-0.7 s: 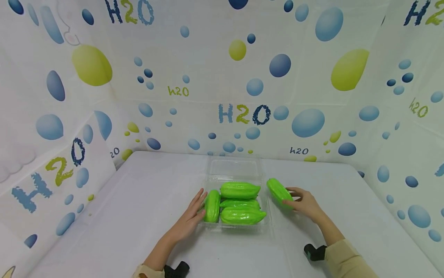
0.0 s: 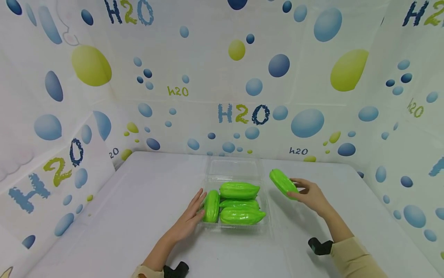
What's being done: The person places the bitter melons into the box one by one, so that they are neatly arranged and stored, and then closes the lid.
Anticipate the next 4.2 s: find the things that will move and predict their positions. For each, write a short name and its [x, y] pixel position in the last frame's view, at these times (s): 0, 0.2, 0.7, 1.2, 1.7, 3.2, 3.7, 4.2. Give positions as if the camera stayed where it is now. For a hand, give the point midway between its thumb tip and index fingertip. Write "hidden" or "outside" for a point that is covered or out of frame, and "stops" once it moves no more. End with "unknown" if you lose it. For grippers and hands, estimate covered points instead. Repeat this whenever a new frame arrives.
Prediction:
green bitter melon: [284, 184] [283, 181] [278, 180] [270, 180] [259, 184] [239, 203] stops
right hand: [283, 186] [283, 184] [279, 183] [270, 183] [260, 187] [238, 205] stops

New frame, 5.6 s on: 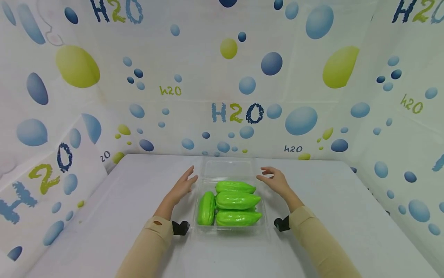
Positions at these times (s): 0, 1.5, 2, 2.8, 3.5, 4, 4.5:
clear plastic box's hinged lid: [228, 168] [230, 160] [229, 183] [230, 195] [230, 195] [230, 200] [230, 201]
left hand: [190, 171] [194, 174] [189, 175] [185, 186] [188, 213] [188, 215] [187, 217]
right hand: [254, 172] [254, 176] [260, 178] [264, 191] [261, 216] [261, 224] [261, 225]

